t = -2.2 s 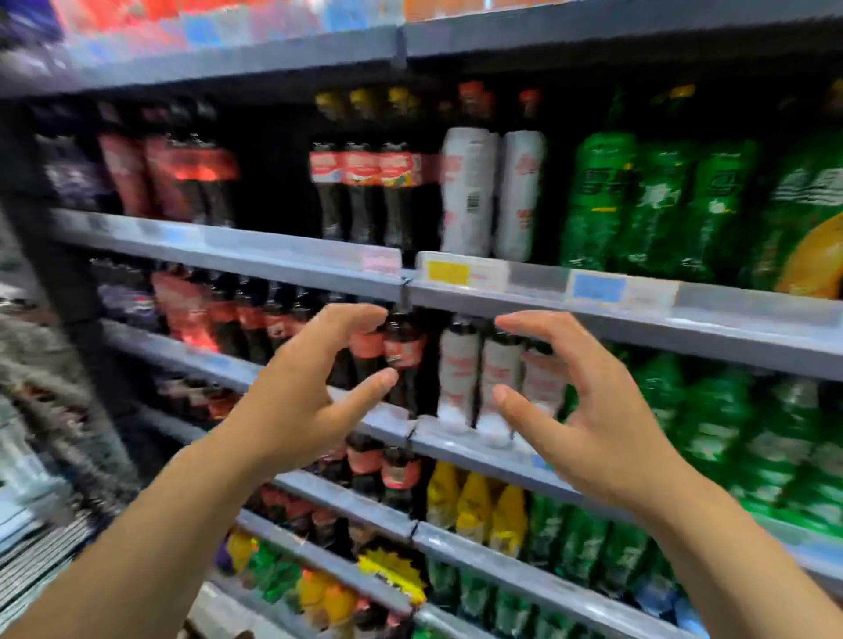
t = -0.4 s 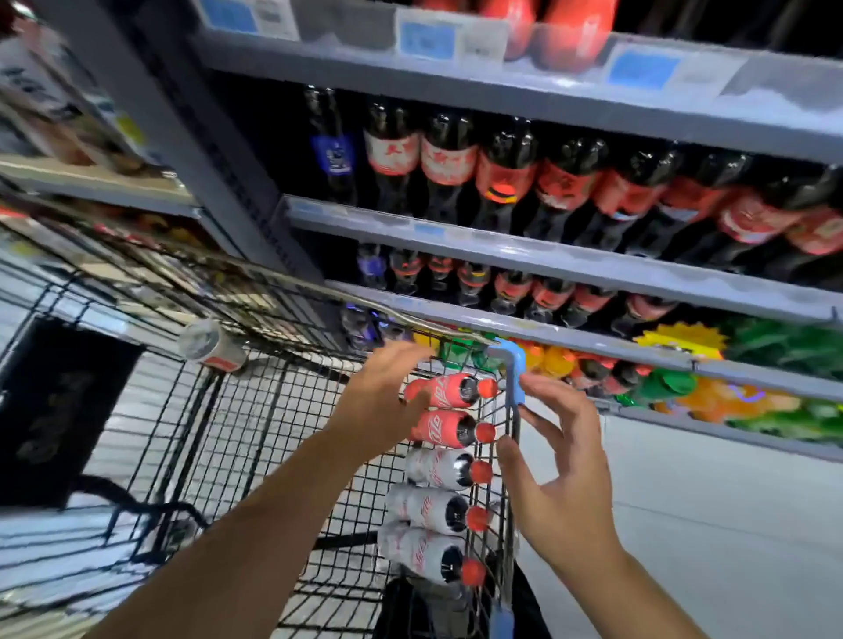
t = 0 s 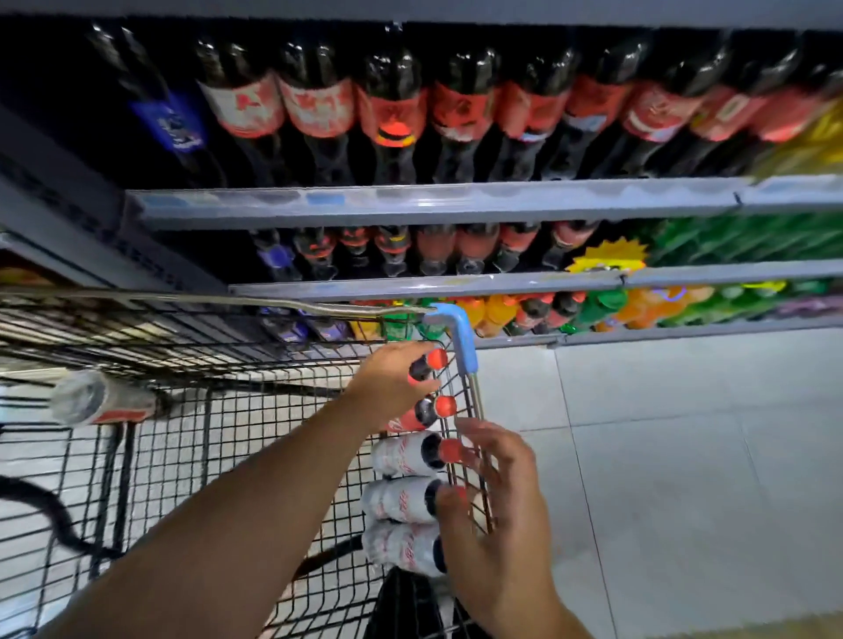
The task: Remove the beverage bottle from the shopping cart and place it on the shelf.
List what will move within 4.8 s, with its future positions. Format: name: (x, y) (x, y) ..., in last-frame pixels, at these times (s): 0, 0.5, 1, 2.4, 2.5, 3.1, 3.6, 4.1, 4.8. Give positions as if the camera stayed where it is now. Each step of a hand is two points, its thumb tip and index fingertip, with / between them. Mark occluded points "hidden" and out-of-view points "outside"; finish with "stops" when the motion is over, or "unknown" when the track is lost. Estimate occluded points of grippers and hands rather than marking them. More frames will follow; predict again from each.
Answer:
red-wrapped cola bottle: (411, 369) (376, 379) (372, 418) (497, 442) (501, 437) (667, 366) hidden hidden hidden
red-wrapped cola bottle: (416, 415) (416, 415) (416, 415) (399, 406) (392, 414) (558, 413) hidden hidden hidden
left hand: (435, 381)/(435, 350) (391, 375)/(389, 358) (363, 399)/(365, 366) (409, 425)/(412, 378) (409, 426)/(408, 375) (611, 413)/(520, 241) unknown
right hand: (446, 485)/(452, 435) (415, 473)/(421, 432) (347, 466)/(364, 399) (453, 485)/(502, 440) (460, 489)/(510, 439) (694, 455)/(795, 384) unknown

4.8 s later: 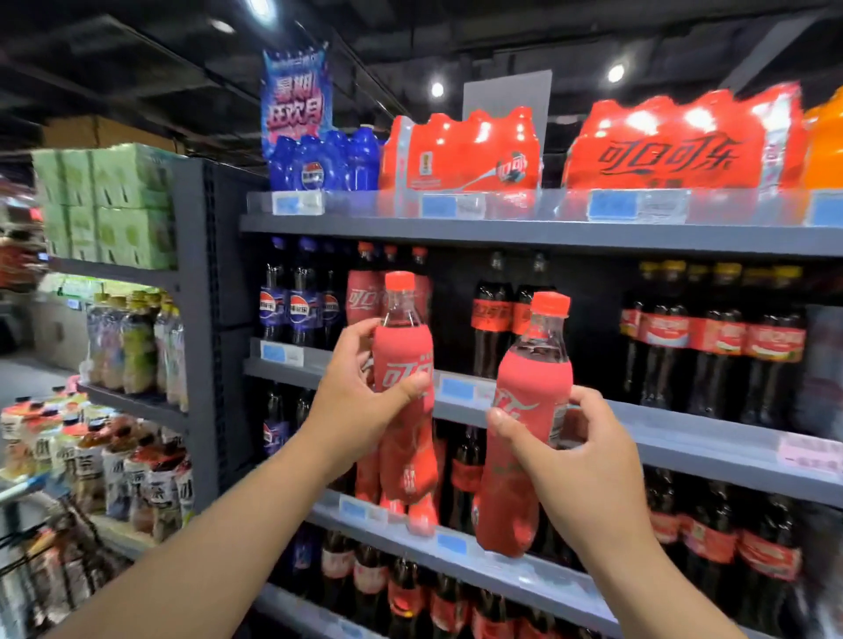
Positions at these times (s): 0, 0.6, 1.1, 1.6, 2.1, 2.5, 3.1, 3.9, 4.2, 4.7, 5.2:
red-wrapped cola bottle: (524, 424) (489, 347) (499, 340) (463, 346) (434, 333) (429, 305) (414, 288) (417, 315) stops
red-wrapped cola bottle: (404, 389) (385, 287) (390, 278) (382, 301) (382, 302) (377, 301) (373, 301) (376, 303) (377, 304) stops
red-wrapped cola bottle: (364, 290) (364, 290) (364, 290) (364, 290) (364, 290) (364, 290) (364, 290) (364, 290) (364, 290) (364, 290) (337, 288)
left hand: (424, 376)/(388, 320) (396, 294)/(374, 251) (401, 286)/(379, 245) (391, 308)/(374, 269) (389, 304)/(372, 300) (385, 304)/(374, 293) (380, 302)/(365, 296) (378, 303)/(358, 303) (376, 303)/(359, 301) (381, 341)/(363, 330) (367, 319)/(340, 306)
right hand: (490, 413)/(528, 397) (468, 346)/(488, 334) (481, 344)/(497, 330) (442, 351)/(458, 335) (415, 331)/(427, 320) (411, 299)/(422, 294) (394, 283)/(412, 280) (412, 303)/(424, 297) (403, 323)/(417, 320) (401, 342)/(422, 336) (412, 341)/(424, 342)

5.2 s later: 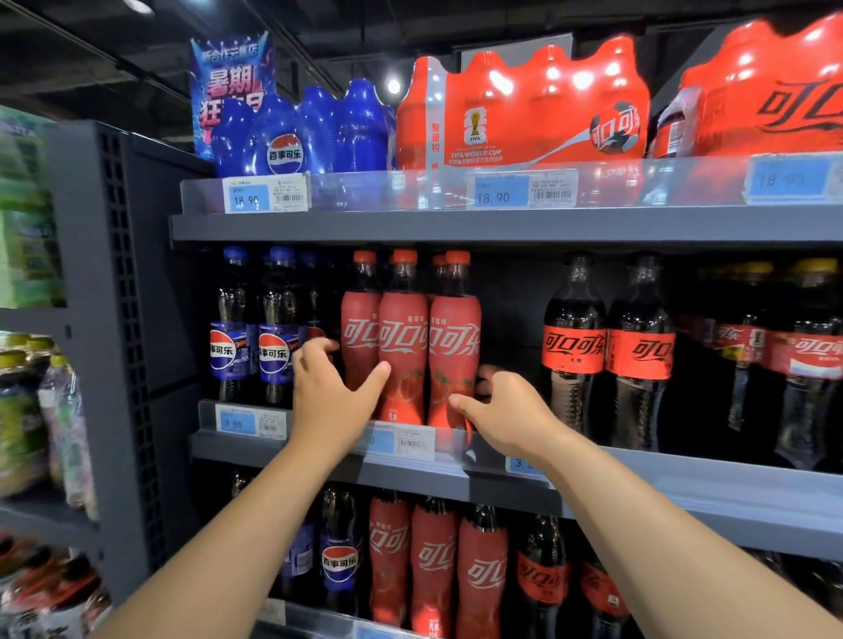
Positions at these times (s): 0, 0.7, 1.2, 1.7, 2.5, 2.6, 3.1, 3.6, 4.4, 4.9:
left hand: (382, 364)/(337, 347) (359, 369)/(346, 348) (369, 379)/(339, 347) (383, 380)/(337, 336) (517, 415)/(503, 378) (558, 422)/(532, 364) (579, 408)/(543, 385) (581, 412)/(545, 370) outside/(814, 368) (842, 411)/(757, 369)
right hand: (451, 392)/(463, 389) (450, 390)/(460, 389) (450, 392)/(462, 380) (446, 397)/(474, 377) (662, 414)/(681, 373) (662, 425)/(699, 373) (616, 418)/(637, 382) (607, 418)/(650, 401) outside outside

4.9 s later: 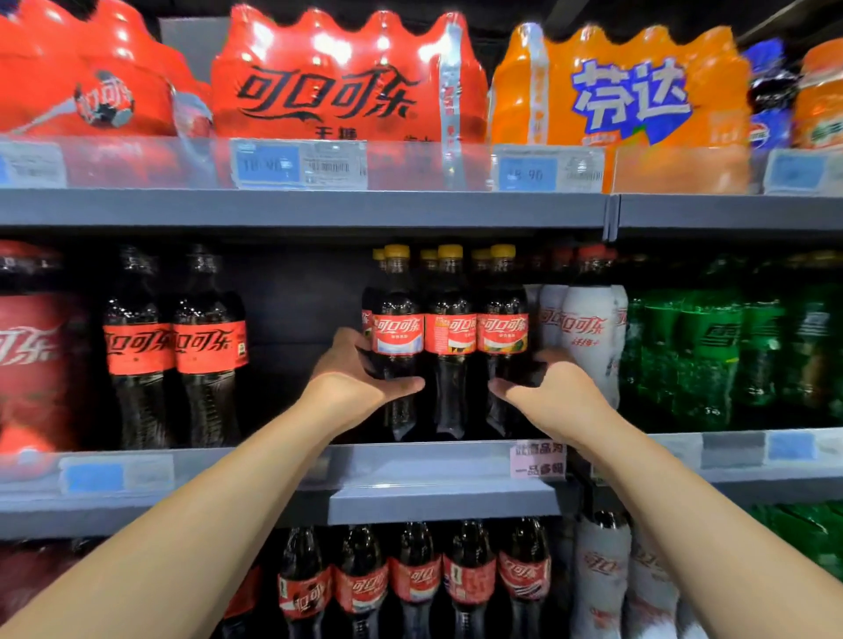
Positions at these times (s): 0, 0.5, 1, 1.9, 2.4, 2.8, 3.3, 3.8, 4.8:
left hand: (423, 382)/(374, 350) (414, 386)/(373, 348) (415, 388)/(368, 344) (421, 381)/(359, 341) (416, 380)/(360, 333) (437, 400)/(413, 354) outside/(199, 624) unknown
right hand: (490, 376)/(531, 358) (479, 389)/(506, 362) (474, 391)/(506, 357) (566, 378)/(585, 357) (592, 379)/(600, 361) (581, 415)/(580, 370) (388, 633)/(376, 554) unknown

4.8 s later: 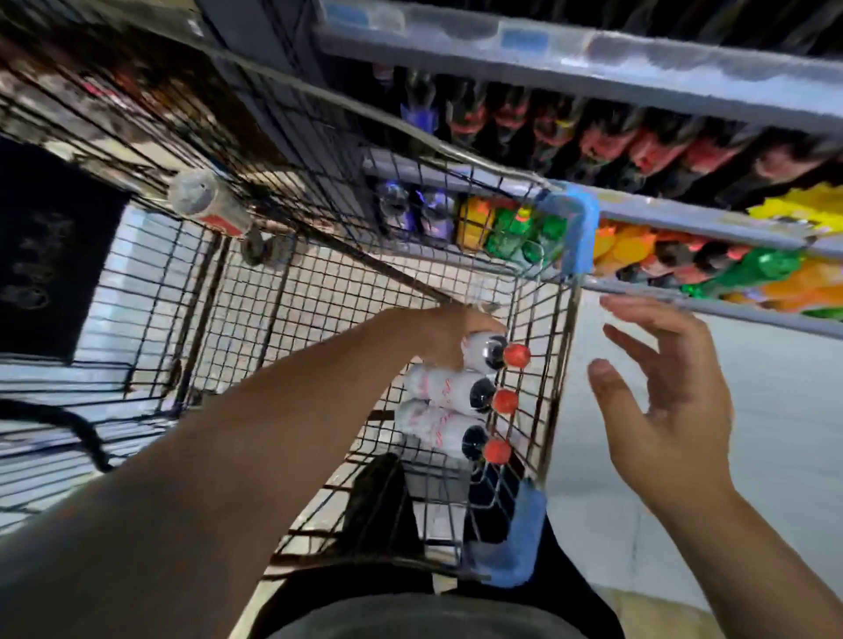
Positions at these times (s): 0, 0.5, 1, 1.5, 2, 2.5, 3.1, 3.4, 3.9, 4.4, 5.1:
white-wrapped cola bottle: (479, 350) (459, 330) (472, 301) (632, 389) (622, 412) outside hidden hidden hidden hidden hidden
white-wrapped cola bottle: (456, 389) (456, 389) (456, 389) (454, 386) (453, 368) (741, 173) hidden hidden hidden hidden hidden
left hand: (458, 371)/(497, 332) (469, 357)/(499, 311) (462, 319)/(513, 247) (441, 392)/(467, 362) (441, 404)/(462, 361) (769, 282)/(806, 159) unknown
right hand: (599, 355)/(617, 316) (506, 396)/(531, 356) (415, 360)/(458, 319) (520, 424)/(571, 396) (523, 452)/(571, 423) outside unknown

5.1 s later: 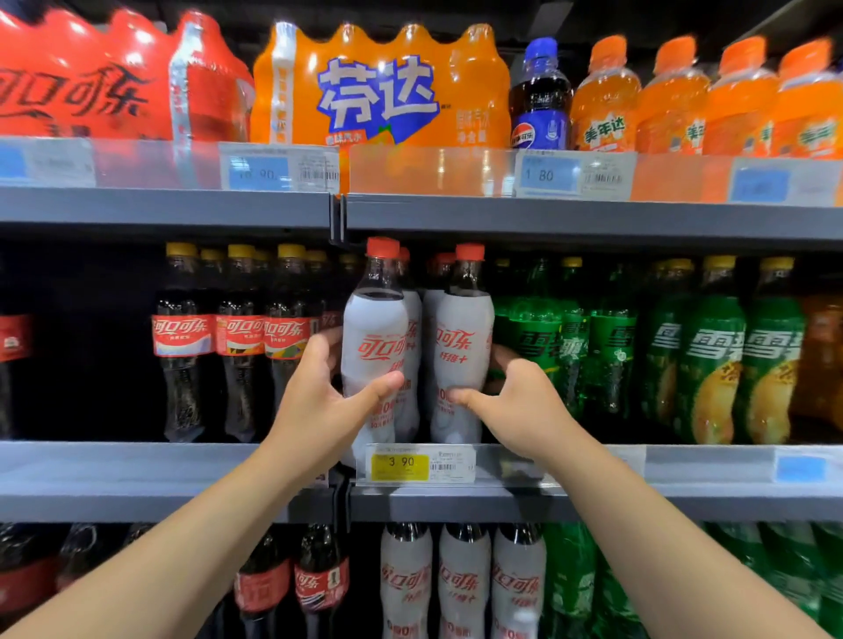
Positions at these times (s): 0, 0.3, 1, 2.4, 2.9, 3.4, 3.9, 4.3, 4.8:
white-wrapped cola bottle: (462, 345) (458, 345) (454, 347) (453, 344) (432, 335) stops
white-wrapped cola bottle: (375, 353) (378, 350) (378, 350) (394, 348) (392, 351) (438, 348) (465, 349) stops
white-wrapped cola bottle: (410, 345) (410, 345) (410, 345) hidden hidden (402, 346) (387, 346) stops
left hand: (398, 376)/(363, 339) (402, 368)/(363, 353) (401, 367)/(360, 361) (410, 367)/(380, 346) (377, 351)/(378, 339) (397, 370)/(383, 337) (397, 370)/(366, 330) (390, 372)/(356, 325) (388, 382)/(362, 352)
right hand: (449, 389)/(463, 355) (448, 381)/(464, 347) (453, 383)/(465, 350) (444, 373)/(469, 351) (381, 391)/(410, 384) (412, 396)/(463, 382) (429, 394)/(492, 378) (432, 395)/(489, 387) (448, 407)/(485, 378)

